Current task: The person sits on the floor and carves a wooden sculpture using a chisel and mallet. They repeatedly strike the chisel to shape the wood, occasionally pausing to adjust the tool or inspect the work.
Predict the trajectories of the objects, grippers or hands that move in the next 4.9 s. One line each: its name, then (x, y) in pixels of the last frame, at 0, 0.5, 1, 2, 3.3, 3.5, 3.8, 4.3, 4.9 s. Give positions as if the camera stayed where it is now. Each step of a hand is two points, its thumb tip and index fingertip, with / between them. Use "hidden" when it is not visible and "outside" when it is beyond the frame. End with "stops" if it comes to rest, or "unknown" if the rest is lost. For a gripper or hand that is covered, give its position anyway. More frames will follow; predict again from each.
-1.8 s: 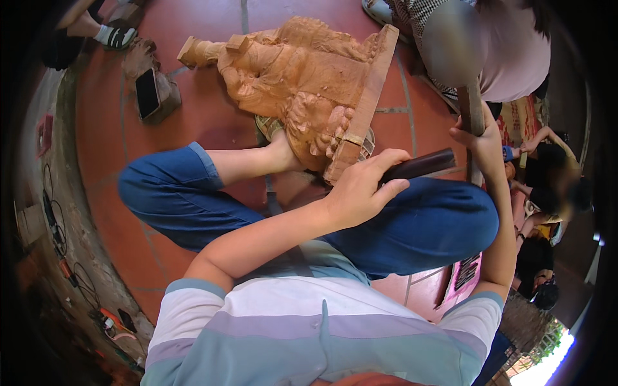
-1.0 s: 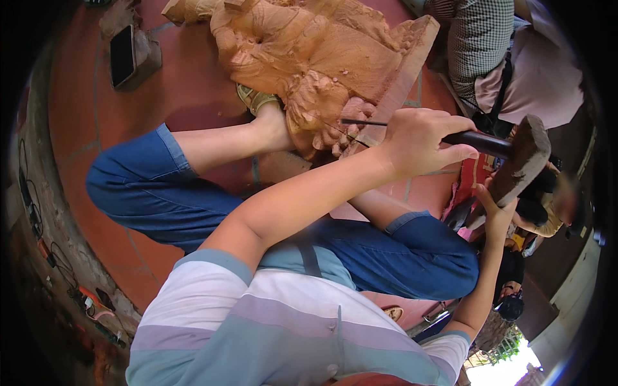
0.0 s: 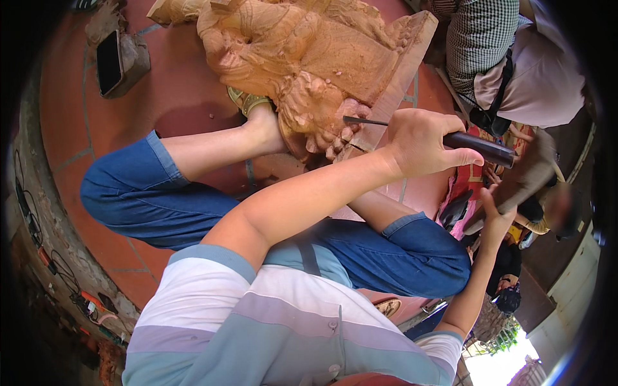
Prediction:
chisel with dark handle: (436, 137) (430, 125) (431, 133) (433, 138) (426, 159) (428, 146) (417, 130) (413, 199) (429, 146)
flat wooden mallet: (517, 183) (517, 185) (538, 214) (539, 215) (531, 204) (536, 230) (526, 185) (514, 178) (521, 192)
left hand: (478, 164)/(453, 140) (469, 152)/(450, 126) (465, 162)/(444, 137) (471, 169)/(445, 141) (459, 199)/(435, 163) (463, 180)/(436, 149) (455, 159)/(427, 136) (435, 228)/(426, 188) (461, 179)/(456, 148)
right hand: (485, 190)/(498, 183) (490, 191)/(507, 183) (500, 199)/(514, 187) (498, 201)/(515, 195) (490, 203)/(505, 197) (502, 210)/(523, 200) (499, 197)/(513, 190) (484, 195)/(499, 183) (486, 201)/(493, 198)

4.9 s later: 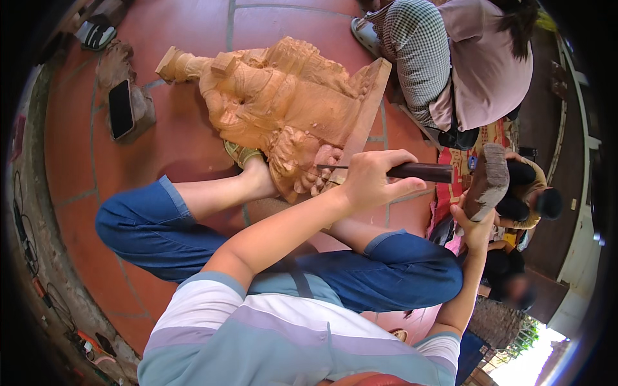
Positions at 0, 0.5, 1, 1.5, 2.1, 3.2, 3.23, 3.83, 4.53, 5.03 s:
chisel with dark handle: (391, 170) (398, 174) (393, 166) (381, 165) (390, 188) (375, 200) (378, 205) (390, 161) (385, 170) (375, 184)
flat wooden mallet: (485, 188) (498, 199) (499, 193) (480, 181) (488, 193) (472, 194) (481, 196) (504, 203) (474, 186) (512, 229)
left hand: (421, 188)/(413, 167) (433, 196)/(424, 170) (424, 181)/(413, 158) (413, 182)/(403, 159) (418, 212)/(411, 187) (405, 220)/(395, 190) (408, 228)/(397, 198) (426, 174)/(410, 158) (417, 186)/(403, 166) (399, 213)/(387, 185)
right hand: (455, 206)/(461, 202) (462, 213)/(476, 203) (457, 207)/(471, 191) (463, 201)/(471, 194) (459, 207)/(466, 202) (457, 206)/(466, 191) (458, 206)/(467, 193) (462, 201)/(476, 191) (457, 200)/(469, 185) (468, 208)/(483, 200)

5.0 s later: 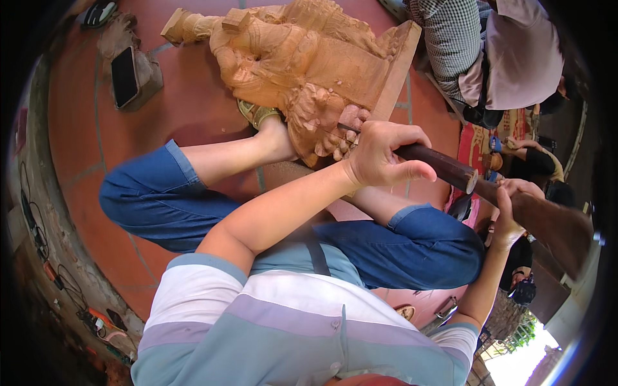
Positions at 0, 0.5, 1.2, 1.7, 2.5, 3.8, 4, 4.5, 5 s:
chisel with dark handle: (406, 150) (419, 162) (411, 147) (421, 157) (388, 140) (322, 150) (314, 151) (325, 153) (328, 149)
flat wooden mallet: (539, 217) (517, 198) (491, 174) (518, 180) (457, 160) (452, 180) (444, 173) (480, 121) (460, 109)
carved wooden statue: (307, 69) (307, 69) (307, 69) (307, 69) (331, 58) (297, 59) stops
left hand: (432, 185)/(418, 152) (444, 200)/(435, 167) (439, 179)/(419, 153) (451, 191)/(435, 161) (399, 153)/(391, 123) (355, 170)/(342, 102) (351, 172)/(338, 106) stops
right hand: (497, 187)/(513, 181) (491, 186)/(501, 175) (482, 183)/(493, 169) (485, 184)/(495, 180) (469, 184)/(482, 167) (467, 194)/(475, 180) (465, 187)/(471, 169) (478, 121)/(478, 108) (450, 118)/(451, 109)

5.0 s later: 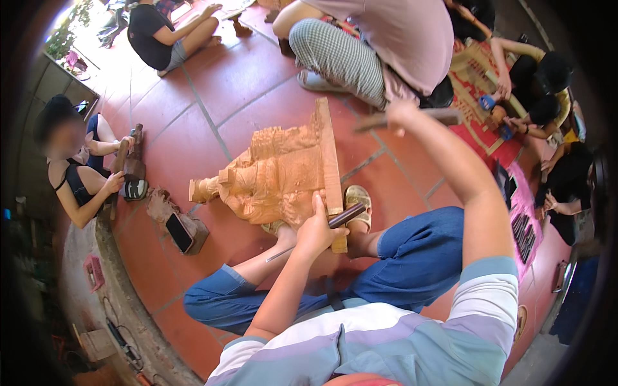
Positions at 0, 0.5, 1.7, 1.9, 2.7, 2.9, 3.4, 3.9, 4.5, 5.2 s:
flat wooden mallet: (408, 120) (398, 151) (394, 151) (401, 154) (396, 141) (400, 143) (399, 143) (399, 149) (404, 146) (380, 143)
carved wooden statue: (275, 179) (277, 181) (275, 181) (279, 175) (286, 178) (286, 177) (288, 174) (290, 176) (282, 175) (278, 185)
right hand: (405, 134)/(403, 126) (403, 167)/(405, 162) (402, 165)/(402, 158) (412, 164)/(407, 161) (399, 160)/(392, 154) (400, 161)/(394, 155) (400, 161)/(394, 155) (399, 169)/(393, 162) (404, 166)/(402, 159) (407, 166)/(400, 144)

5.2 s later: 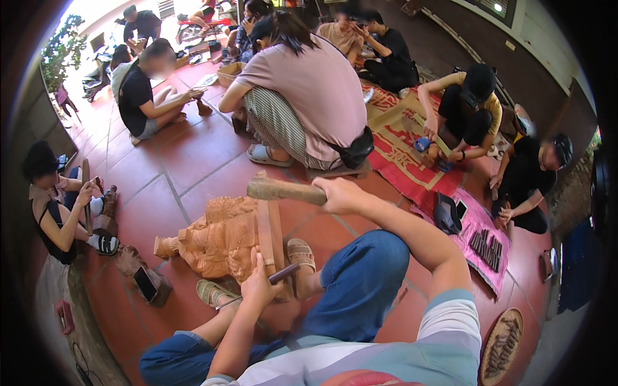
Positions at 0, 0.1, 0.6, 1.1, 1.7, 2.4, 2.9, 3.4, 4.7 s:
chisel with dark handle: (263, 283) (256, 291) (253, 295) (248, 301) (246, 288) (283, 263) (282, 242) (275, 226) (253, 212)
flat wooden mallet: (299, 193) (299, 197) (323, 221) (315, 209) (420, 146) (333, 226) (352, 218) (339, 202) (301, 145)
carved wooden statue: (227, 241) (226, 242) (224, 244) (221, 243) (211, 222) (204, 251) stops
left hand: (281, 285)/(255, 254) (273, 294)/(250, 260) (270, 296)/(249, 264) (272, 299)/(249, 269) (265, 292)/(240, 253) (296, 262)/(294, 245) (299, 233)/(287, 213) (289, 213)/(277, 201) (256, 197)/(245, 194)
right hand: (324, 208)/(317, 192) (325, 214)/(318, 199) (350, 230)/(341, 217) (334, 221)/(331, 208) (443, 139)/(436, 141) (325, 232)/(326, 231) (347, 246)/(350, 228) (332, 224)/(340, 210) (302, 165)/(298, 153)

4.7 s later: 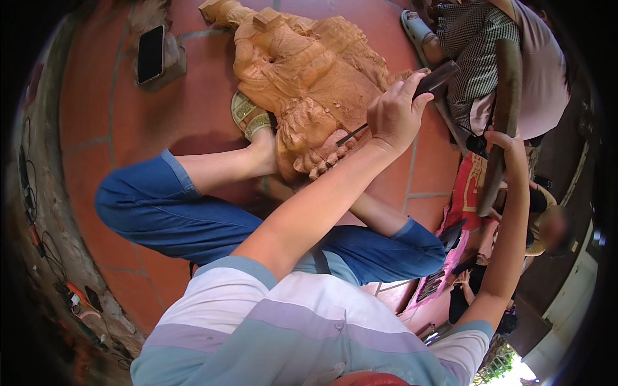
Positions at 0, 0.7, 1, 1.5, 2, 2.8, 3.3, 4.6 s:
chisel with dark handle: (406, 99) (408, 105) (402, 96) (402, 95) (399, 103) (425, 110) (414, 61) (413, 315)
flat wooden mallet: (504, 125) (499, 134) (489, 131) (504, 119) (503, 118) (479, 155) (404, 124) (584, 154)
left hand: (430, 96)/(418, 75) (433, 106)/(426, 83) (425, 94)/(416, 72) (426, 92)/(415, 70) (426, 101)/(417, 75) (433, 125)/(433, 95) (471, 68)/(441, 20) (436, 319)/(444, 310)
right hand: (487, 136)/(488, 116) (485, 146)/(488, 131) (476, 145)/(478, 129) (487, 135)/(488, 118) (486, 138)/(488, 119) (465, 167)/(471, 150) (390, 119)/(384, 120) (569, 156)/(583, 128)

